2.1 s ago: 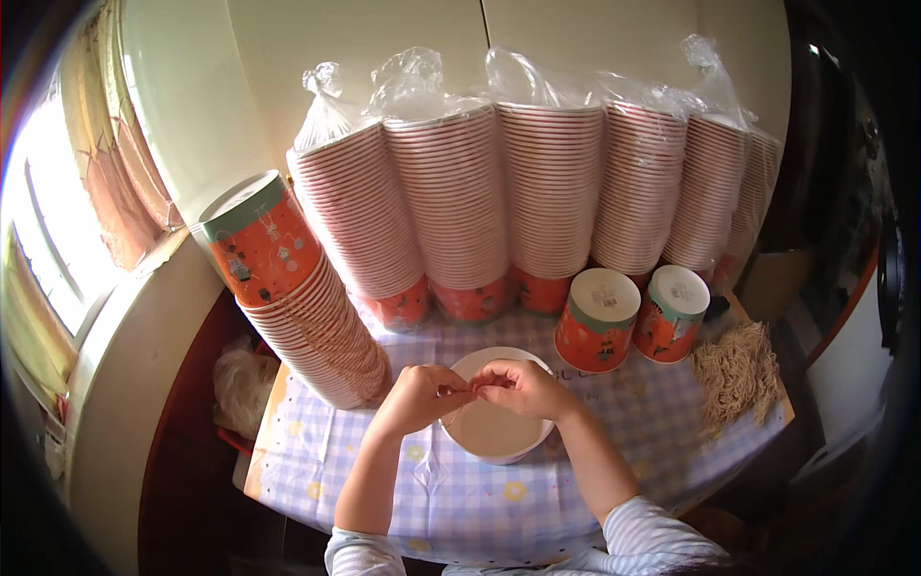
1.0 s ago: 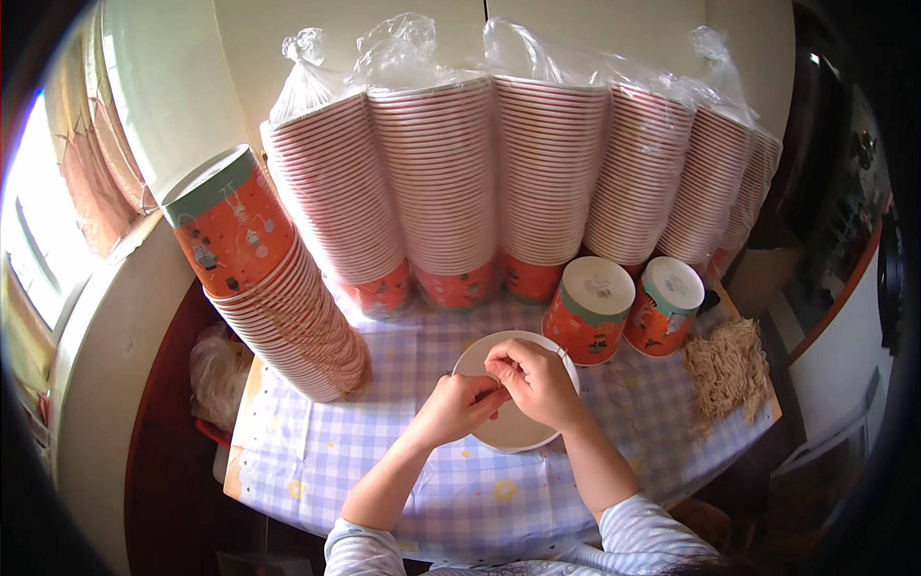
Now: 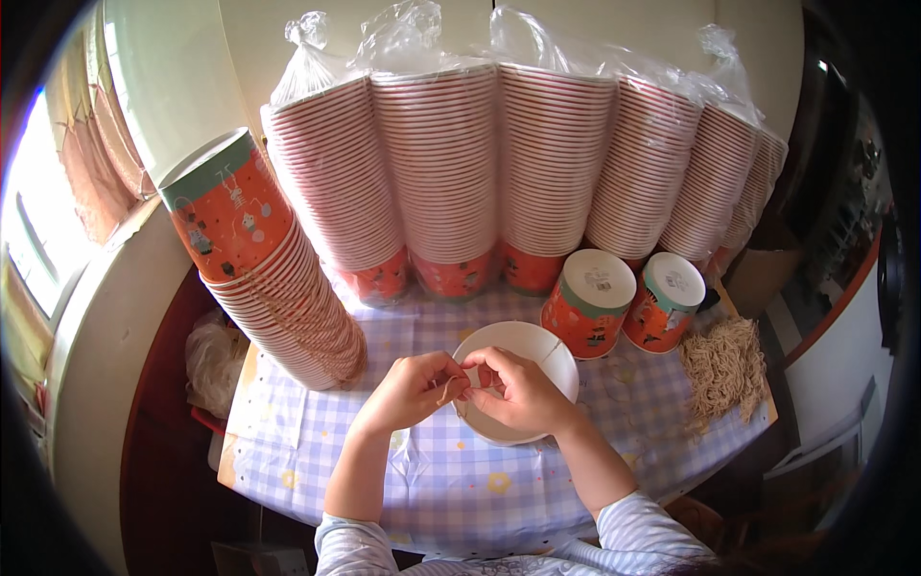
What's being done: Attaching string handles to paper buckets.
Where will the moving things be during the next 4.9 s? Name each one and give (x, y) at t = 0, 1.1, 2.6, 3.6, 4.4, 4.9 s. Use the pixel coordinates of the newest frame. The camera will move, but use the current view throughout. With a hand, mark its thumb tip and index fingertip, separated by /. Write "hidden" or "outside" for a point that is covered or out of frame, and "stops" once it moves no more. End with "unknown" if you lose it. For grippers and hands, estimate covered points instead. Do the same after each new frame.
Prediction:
left hand: (464, 382)/(461, 382) (446, 382)/(445, 361) (472, 390)/(471, 387) (455, 379)/(458, 379) (454, 381)/(455, 376) (442, 382)/(439, 370)
right hand: (468, 393)/(467, 369) (476, 391)/(479, 382) (483, 384)/(484, 378) (475, 395)/(476, 389) (470, 393)/(472, 385) (461, 391)/(465, 384)

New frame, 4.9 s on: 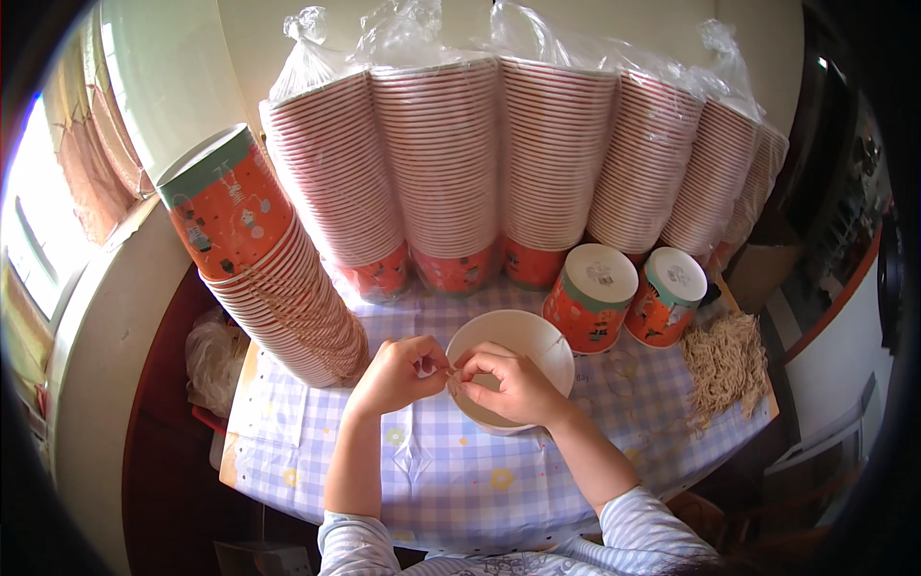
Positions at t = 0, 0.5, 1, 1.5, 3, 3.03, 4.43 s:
left hand: (444, 378)/(441, 367) (453, 377)/(451, 368) (457, 382)/(453, 367) (456, 381)/(454, 375) (457, 382)/(453, 369) (457, 382)/(453, 369) (467, 390)/(457, 375)

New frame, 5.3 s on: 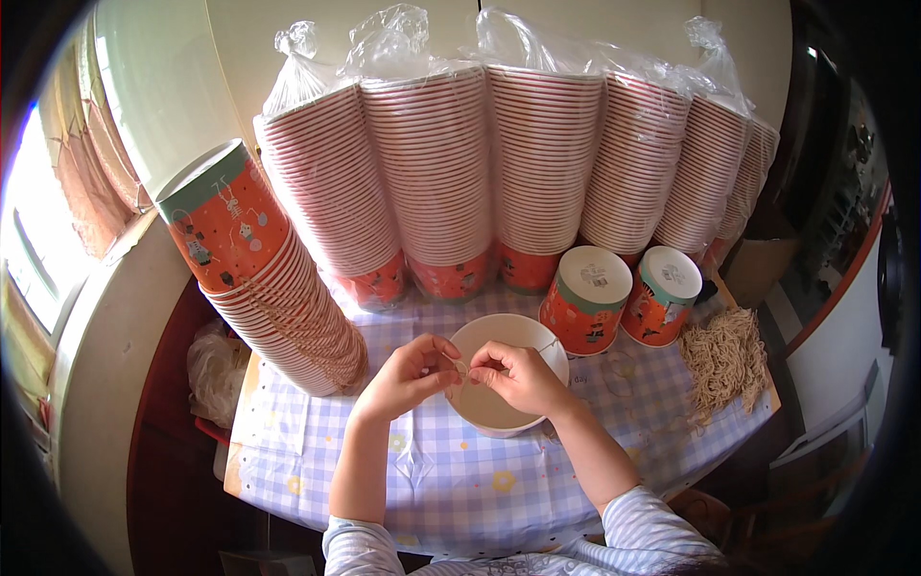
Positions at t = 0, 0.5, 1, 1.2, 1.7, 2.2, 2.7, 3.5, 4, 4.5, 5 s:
left hand: (455, 375)/(456, 357) (453, 382)/(458, 375) (439, 369)/(439, 359) (448, 375)/(449, 365) (468, 380)/(470, 372) (457, 374)/(461, 364) (461, 372)/(457, 363) (455, 364)/(450, 359) (465, 370)/(456, 365) (470, 375)/(471, 364) (468, 366)/(473, 362)
right hand: (472, 372)/(473, 371) (478, 361)/(480, 360) (477, 361)/(478, 360) (477, 361)/(480, 359) (479, 360)/(481, 357) (477, 360)/(476, 358) (475, 362)/(478, 359) (476, 369)/(476, 364) (482, 359)/(485, 355) stops

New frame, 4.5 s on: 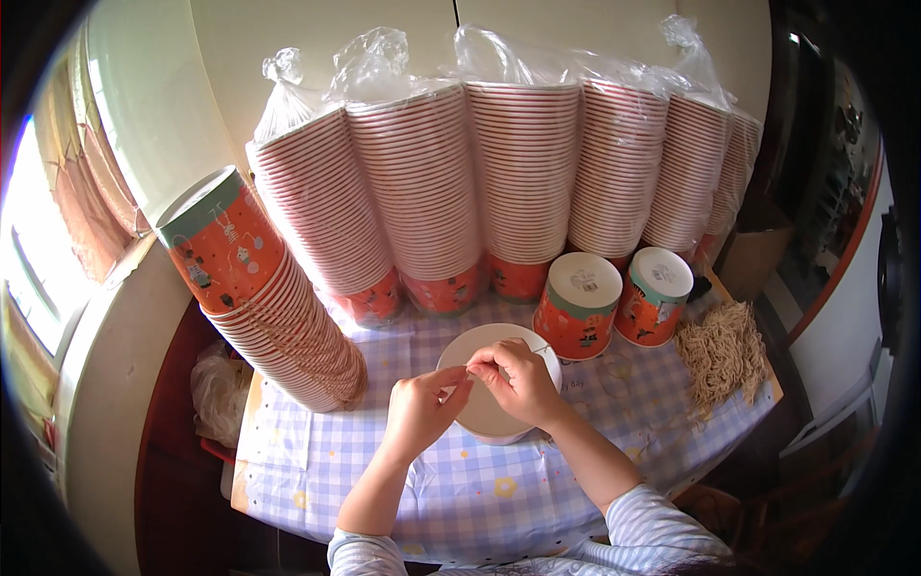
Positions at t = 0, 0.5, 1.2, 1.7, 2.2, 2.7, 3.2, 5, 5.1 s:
piece of beige string: (469, 374) (471, 374) (473, 371) (473, 374) (473, 377) (476, 378) (486, 362) (518, 416) (517, 417)
left hand: (465, 384)/(465, 374) (462, 376)/(467, 371) (461, 372)/(460, 374) (461, 375)/(461, 374) (468, 382)/(462, 371) (459, 387)/(456, 383) (437, 396)/(434, 390) (450, 447)/(456, 449) (444, 440)/(450, 443)
right hand: (473, 369)/(476, 364) (475, 368)/(478, 364) (478, 366)/(482, 365) (479, 370)/(479, 370) (476, 371)/(476, 367) (483, 363)/(495, 345) (520, 330)/(531, 319) (488, 481)/(489, 484) (491, 483)/(493, 484)

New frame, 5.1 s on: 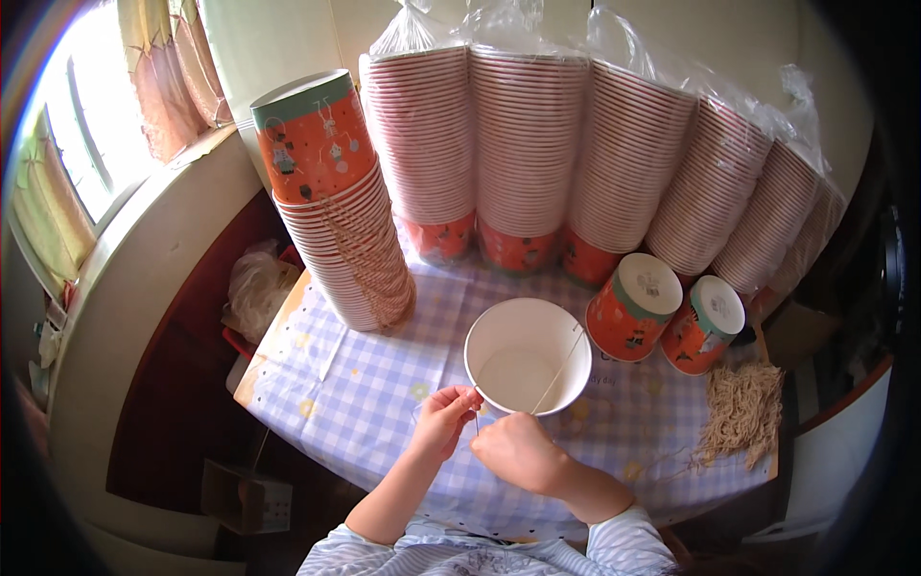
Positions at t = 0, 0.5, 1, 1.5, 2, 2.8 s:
orange paper bucket with white inside: (527, 359) (491, 340) (489, 337) (490, 337) (490, 334) (455, 428)
piece of beige string: (547, 392) (549, 352) (537, 360) (538, 361) (534, 357) (485, 369)
left hand: (470, 391)/(475, 396) (486, 394)/(491, 401) (491, 398)/(494, 397) (485, 388)/(490, 389) (476, 385)/(479, 388) (386, 387)/(395, 361)
right hand: (498, 448)/(500, 450) (540, 396)/(531, 393) (505, 420)/(506, 422) (510, 422)/(505, 423) (500, 429)/(504, 420) (520, 380)/(516, 373)

